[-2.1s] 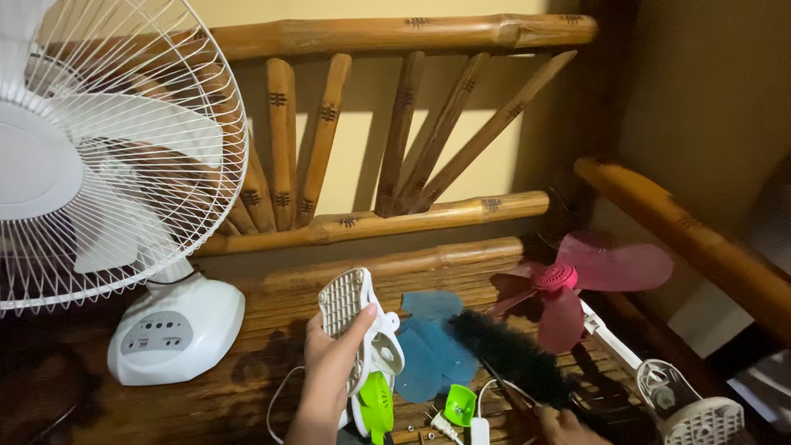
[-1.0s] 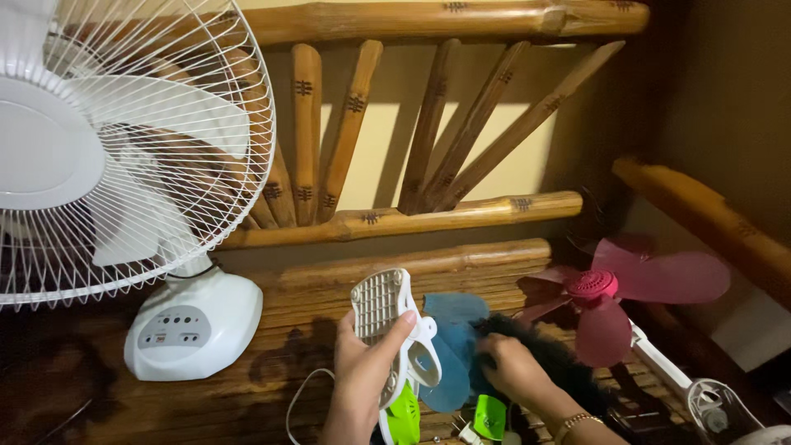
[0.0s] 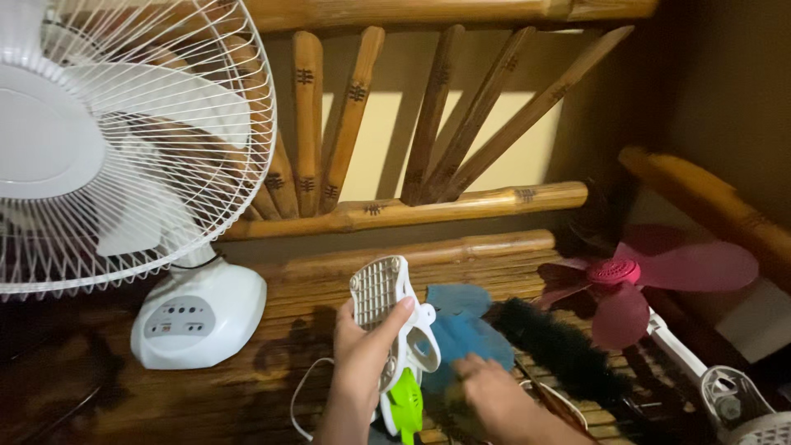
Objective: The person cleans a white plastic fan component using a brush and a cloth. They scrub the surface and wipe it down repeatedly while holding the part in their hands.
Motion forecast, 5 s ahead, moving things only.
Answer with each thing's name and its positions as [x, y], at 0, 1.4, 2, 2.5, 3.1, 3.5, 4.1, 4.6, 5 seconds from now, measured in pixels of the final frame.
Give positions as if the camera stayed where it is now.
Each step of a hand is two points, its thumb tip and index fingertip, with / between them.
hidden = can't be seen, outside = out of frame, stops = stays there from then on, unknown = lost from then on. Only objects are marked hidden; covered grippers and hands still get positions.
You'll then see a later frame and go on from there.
white plastic fan clamp: [392, 316] [466, 348] [465, 350] [436, 346] [418, 338] [450, 345] [478, 346] [474, 336] [449, 340]
left hand: [407, 302]/[379, 293] [439, 323]/[461, 333] [435, 313]/[472, 334] [387, 313]/[464, 311] [417, 334]/[436, 316] [377, 320]/[447, 320] [456, 341]/[463, 322] [465, 355]/[439, 319] [431, 320]/[442, 314]
right hand: [470, 406]/[459, 394] [504, 334]/[497, 342] [514, 384]/[495, 318] [510, 354]/[496, 312] [472, 364]/[476, 326] [485, 359]/[484, 322] [522, 346]/[512, 318] [517, 345]/[511, 322] [477, 365]/[471, 329]

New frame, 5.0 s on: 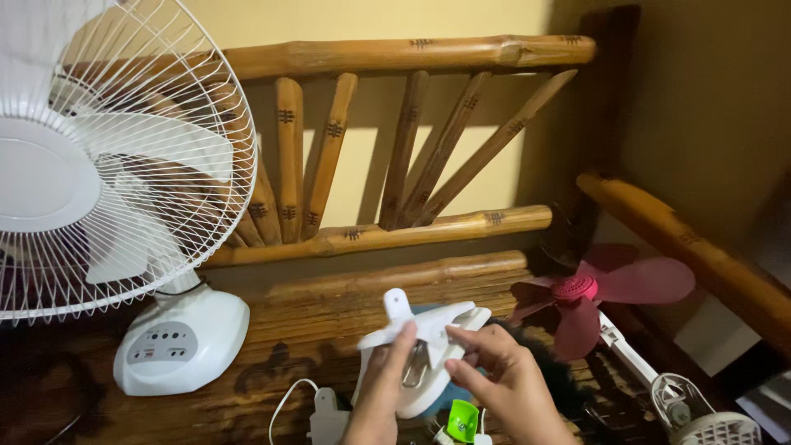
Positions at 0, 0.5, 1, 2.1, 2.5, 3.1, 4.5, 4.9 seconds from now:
white plastic fan clamp: [424, 346] [405, 348] [369, 342] [383, 322] [371, 307] [373, 327] [369, 320] [365, 321]
orange-handled screwdriver: hidden [520, 415] [499, 379] [505, 373] [501, 387] [496, 373] [498, 382] [493, 390]
left hand: [407, 328]/[419, 324] [396, 333]/[391, 327] [357, 325]/[351, 325] [384, 308]/[359, 312] [379, 303]/[349, 285] [372, 313]/[351, 322] [380, 324]/[350, 313] [368, 314]/[333, 304]
right hand: [449, 368]/[444, 336] [527, 383]/[524, 364] [547, 415]/[537, 379] [560, 408]/[553, 378] [552, 409]/[542, 421] [556, 394]/[552, 369] [574, 414]/[578, 416] [565, 407]/[549, 415]

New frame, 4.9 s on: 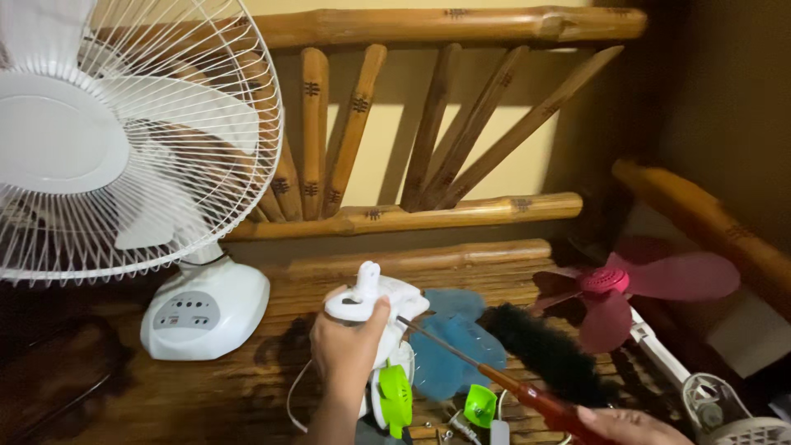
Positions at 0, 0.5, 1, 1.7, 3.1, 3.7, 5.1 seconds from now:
white plastic fan clamp: [381, 307] [376, 309] [383, 295] [375, 283] [384, 286] [380, 288] [378, 299]
orange-handled screwdriver: [509, 383] [500, 373] [521, 373] [518, 365] [528, 358] [522, 354] [520, 347]
left hand: [384, 300]/[349, 288] [376, 298]/[353, 299] [390, 298]/[355, 280] [384, 289]/[342, 269] [386, 288]/[357, 270] [374, 286]/[354, 278] [374, 291]/[362, 289]
right hand: [585, 405]/[567, 412] [579, 430]/[561, 390] [596, 384]/[597, 414] [591, 376]/[566, 392] [612, 378]/[601, 403] [632, 352]/[619, 375] [620, 373]/[618, 333]

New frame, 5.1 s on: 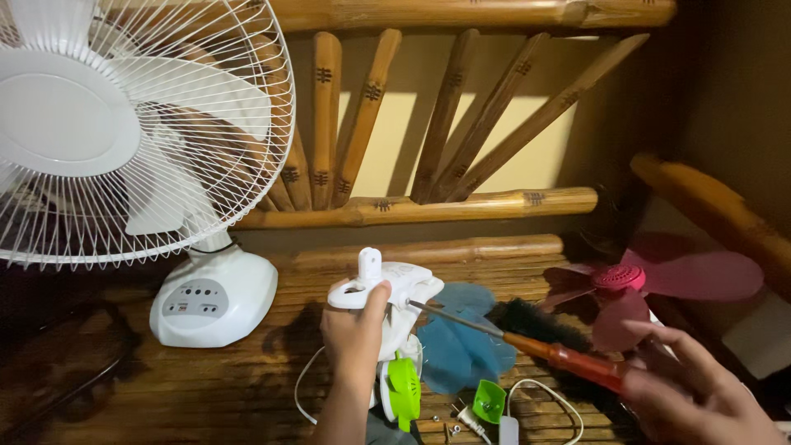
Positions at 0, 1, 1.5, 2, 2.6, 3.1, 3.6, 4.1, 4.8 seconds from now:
white plastic fan clamp: [388, 294] [419, 319] [417, 314] [414, 311] [417, 311] [419, 312] [419, 313] [417, 310] [448, 334]
orange-handled screwdriver: [531, 346] [561, 375] outside [592, 430] [593, 421] [580, 391] hidden hidden hidden
left hand: [385, 285]/[372, 283] [406, 295]/[402, 295] [411, 293]/[402, 303] [410, 291]/[399, 299] [412, 291]/[404, 296] [415, 294]/[407, 300] [414, 293]/[406, 295] [408, 292]/[404, 291] [453, 308]/[448, 308]
right hand: [637, 376]/[635, 334] [640, 442]/[623, 409] outside/[629, 439] outside/[632, 440] outside/[642, 433] [593, 427]/[605, 413] [541, 374]/[537, 360] [511, 374]/[501, 357] [496, 347]/[504, 294]

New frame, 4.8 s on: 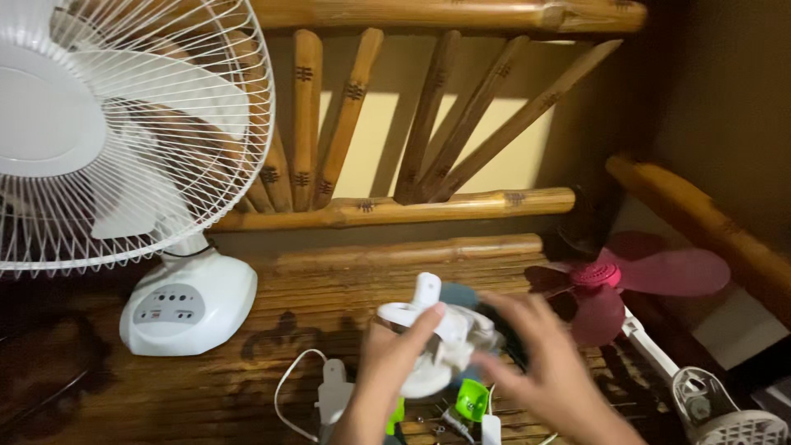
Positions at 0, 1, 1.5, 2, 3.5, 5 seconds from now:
white plastic fan clamp: [435, 339] [445, 300] [441, 306] [462, 302] [475, 321] [473, 308]
left hand: [439, 312]/[435, 312] [424, 329]/[398, 293] [444, 314]/[437, 315] [516, 346]/[443, 304] [465, 312]/[436, 310] [463, 388]/[432, 292]
right hand: [483, 351]/[490, 297] [480, 347]/[487, 300] [481, 345]/[482, 297] [501, 310]/[458, 325] [524, 320]/[503, 316] [475, 382]/[481, 330]

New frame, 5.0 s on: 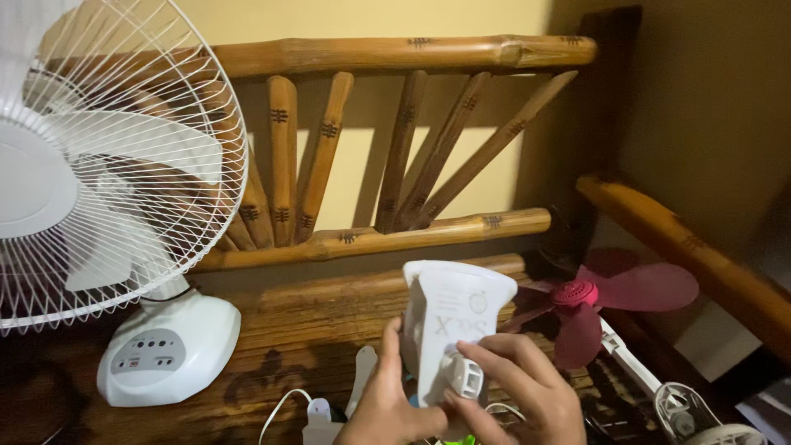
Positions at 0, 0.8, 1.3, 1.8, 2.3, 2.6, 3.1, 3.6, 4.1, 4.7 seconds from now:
white plastic fan clamp: [452, 326] [448, 320] [473, 318] [463, 332] [460, 322] [450, 329] [465, 335] [463, 338] [464, 337] [456, 340]
left hand: [444, 406]/[415, 311] [453, 385]/[401, 301] [482, 385]/[438, 291] [497, 387]/[398, 297] [500, 374]/[434, 315] [488, 391]/[428, 307] [506, 415]/[430, 310] [499, 411]/[445, 313] [499, 414]/[437, 317] [489, 403]/[438, 317]
right hand: [456, 399]/[460, 347] [493, 381]/[492, 363] [491, 348]/[463, 351] [492, 378]/[479, 356] [491, 374]/[473, 357] [512, 370]/[506, 346] [469, 370]/[472, 344] [474, 374]/[476, 356] [472, 372]/[470, 359] [485, 362]/[474, 348]

